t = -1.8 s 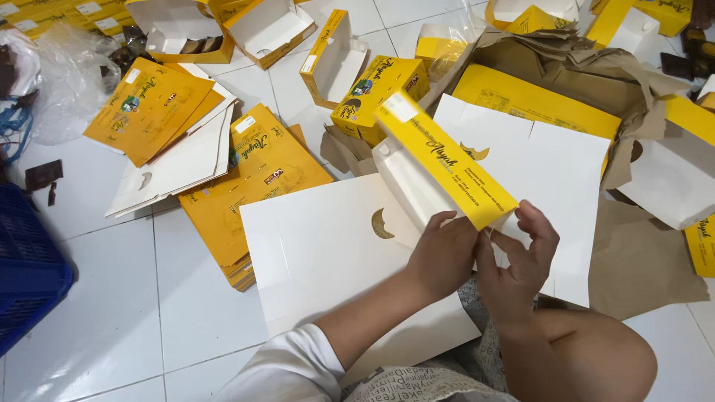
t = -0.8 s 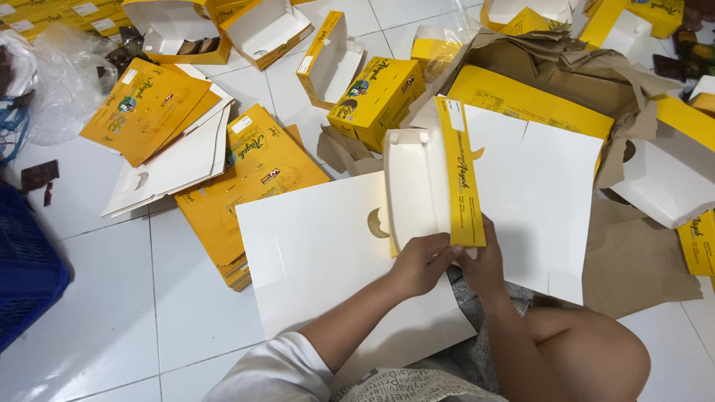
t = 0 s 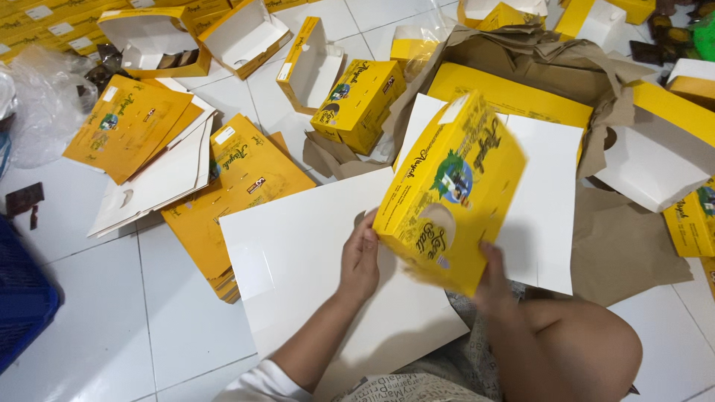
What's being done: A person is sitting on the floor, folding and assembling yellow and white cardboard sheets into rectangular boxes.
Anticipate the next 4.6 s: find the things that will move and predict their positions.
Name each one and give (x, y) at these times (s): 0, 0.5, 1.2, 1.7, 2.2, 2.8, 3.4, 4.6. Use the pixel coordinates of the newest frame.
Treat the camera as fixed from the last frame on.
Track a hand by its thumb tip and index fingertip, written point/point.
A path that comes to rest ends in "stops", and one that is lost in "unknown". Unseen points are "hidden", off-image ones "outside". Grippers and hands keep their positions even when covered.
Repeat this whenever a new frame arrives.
yellow printed cardboard box: (450, 192) (553, 173) outside stops
yellow and white cardboard box blank: (531, 199) (531, 199) (487, 187) (488, 189) (480, 191) (488, 128) (461, 143) (497, 122)
left hand: (365, 227)/(383, 207) (238, 229)/(209, 210) (410, 204)/(394, 181) (394, 172)/(383, 164) (397, 188)/(398, 175) (382, 185)/(346, 163) (420, 222)/(417, 221) (453, 220)/(461, 215)
right hand: (479, 236)/(455, 230) (540, 193)/(527, 186) (523, 206)/(553, 192) (514, 208)/(540, 192) (537, 197)/(562, 187) (481, 220)/(455, 216) (465, 239)/(461, 238) (494, 186)/(508, 166)

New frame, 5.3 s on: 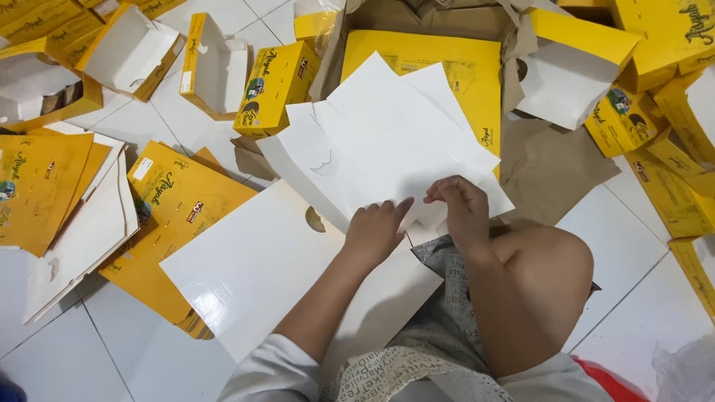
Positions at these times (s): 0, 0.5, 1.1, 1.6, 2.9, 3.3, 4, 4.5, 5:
yellow and white cardboard box blank: (380, 151) (370, 146) (358, 139) (358, 141) (358, 160) (331, 179) (362, 157) (366, 164) (359, 158)
left hand: (399, 232)/(407, 203) (382, 229)/(390, 218) (387, 206)/(393, 202) (394, 199)/(399, 203) (393, 217)/(398, 230) (407, 224)/(425, 208) (381, 178)/(385, 172) (416, 207)/(417, 188) (420, 234)/(412, 194)
right hand: (445, 184)/(435, 197) (446, 186)/(447, 180) (416, 210)/(420, 214) (411, 205)/(417, 210) (413, 214)/(436, 176) (402, 214)/(412, 178) (417, 211)/(424, 205) (429, 196)/(430, 201) (414, 198)/(447, 167)

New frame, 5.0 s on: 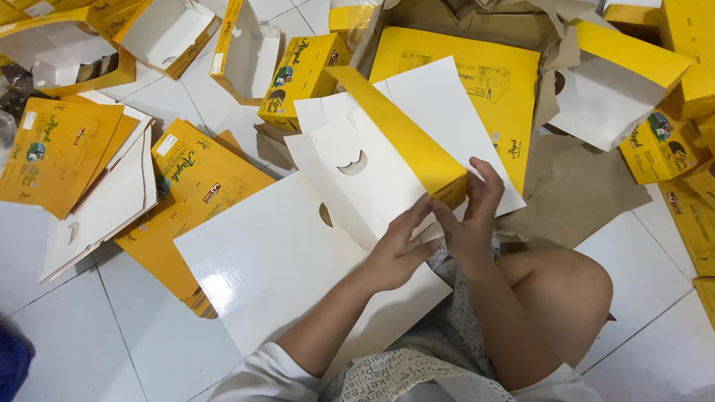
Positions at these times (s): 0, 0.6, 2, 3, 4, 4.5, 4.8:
yellow and white cardboard box blank: (380, 156) (356, 85) (375, 116) (363, 126) (351, 124) (378, 119) (378, 140)
left hand: (434, 240)/(429, 198) (362, 152)/(364, 132) (396, 176)/(400, 178) (406, 172)/(417, 166) (403, 160)/(406, 176) (402, 158)/(408, 166) (413, 179)/(404, 187)
right hand: (432, 202)/(469, 174) (399, 207)/(424, 166) (430, 174)/(435, 180) (423, 181)/(426, 151) (416, 174)/(422, 178) (445, 173)/(455, 166) (462, 179)/(464, 181)

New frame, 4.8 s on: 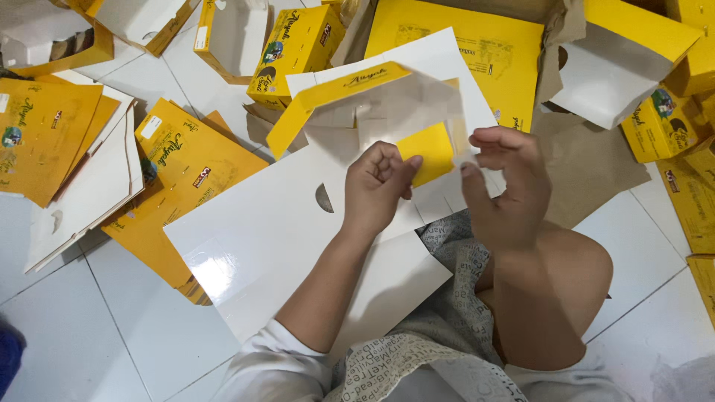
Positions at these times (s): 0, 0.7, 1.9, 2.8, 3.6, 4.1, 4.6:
yellow and white cardboard box blank: (378, 121) (391, 117) (396, 110) (357, 148) (368, 144) (408, 124) (407, 123)
left hand: (415, 161)/(406, 170) (435, 171)/(437, 162) (440, 183)/(437, 161) (413, 162)/(401, 147) (435, 177)/(429, 174) (437, 193)/(440, 177) (405, 152)/(409, 143)
right hand: (469, 161)/(471, 163) (462, 169)/(468, 177) (453, 165)/(484, 120) (438, 178)/(445, 184) (435, 173)/(456, 158) (397, 206)/(437, 143) (460, 181)/(465, 183)

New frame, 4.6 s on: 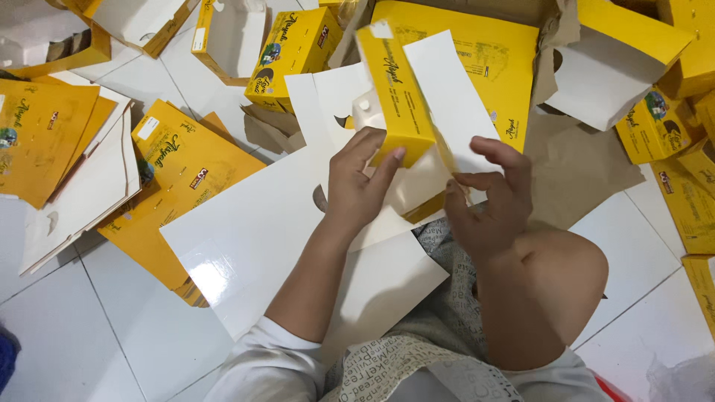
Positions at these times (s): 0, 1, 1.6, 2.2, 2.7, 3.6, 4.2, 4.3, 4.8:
yellow and white cardboard box blank: (402, 121) (411, 136) hidden hidden hidden hidden hidden hidden hidden
yellow and white cardboard box blank: (397, 140) (397, 140) (402, 139) (387, 129) (391, 77) (402, 80) (406, 88) (409, 91) (401, 91)
left hand: (400, 150)/(404, 141) (424, 210)/(434, 155) (325, 141)/(292, 111) (322, 149)/(296, 136) (360, 153)/(312, 140) (414, 168)/(417, 167) (429, 179)/(426, 166) (435, 183)/(433, 168) (423, 175)/(420, 164)
right hand: (455, 179)/(460, 180) (424, 183)/(480, 116) (652, 95)/(669, 83) (476, 145)/(480, 142) (424, 173)/(422, 167) (426, 172)/(427, 173) (436, 177)/(435, 176) (439, 177)/(441, 174) (434, 176)/(431, 177)

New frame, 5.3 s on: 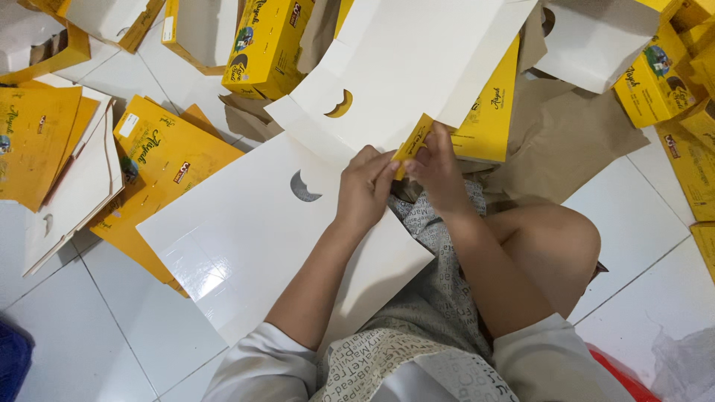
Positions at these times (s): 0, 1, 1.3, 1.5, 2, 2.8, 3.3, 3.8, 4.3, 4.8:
yellow and white cardboard box blank: (397, 69) (406, 75) (397, 64) (364, 81) (349, 73) (352, 79) (348, 78) (356, 80) (340, 80) (307, 133)
left hand: (396, 163)/(403, 151) (423, 183)/(418, 142) (390, 139)/(387, 142) (389, 119)/(391, 133) (379, 109)/(396, 111) (374, 105)/(392, 110) (377, 118)/(396, 121) (383, 155)/(397, 136) (385, 177)/(383, 142) (312, 211)/(360, 177)
right hand: (397, 156)/(418, 117) (476, 136)/(455, 145) (450, 122)/(451, 126) (403, 122)/(401, 125) (395, 121)/(394, 123) (404, 124)/(405, 127) (402, 138)/(407, 139) (396, 145)/(411, 146) (388, 154)/(412, 119) (352, 189)/(353, 152)

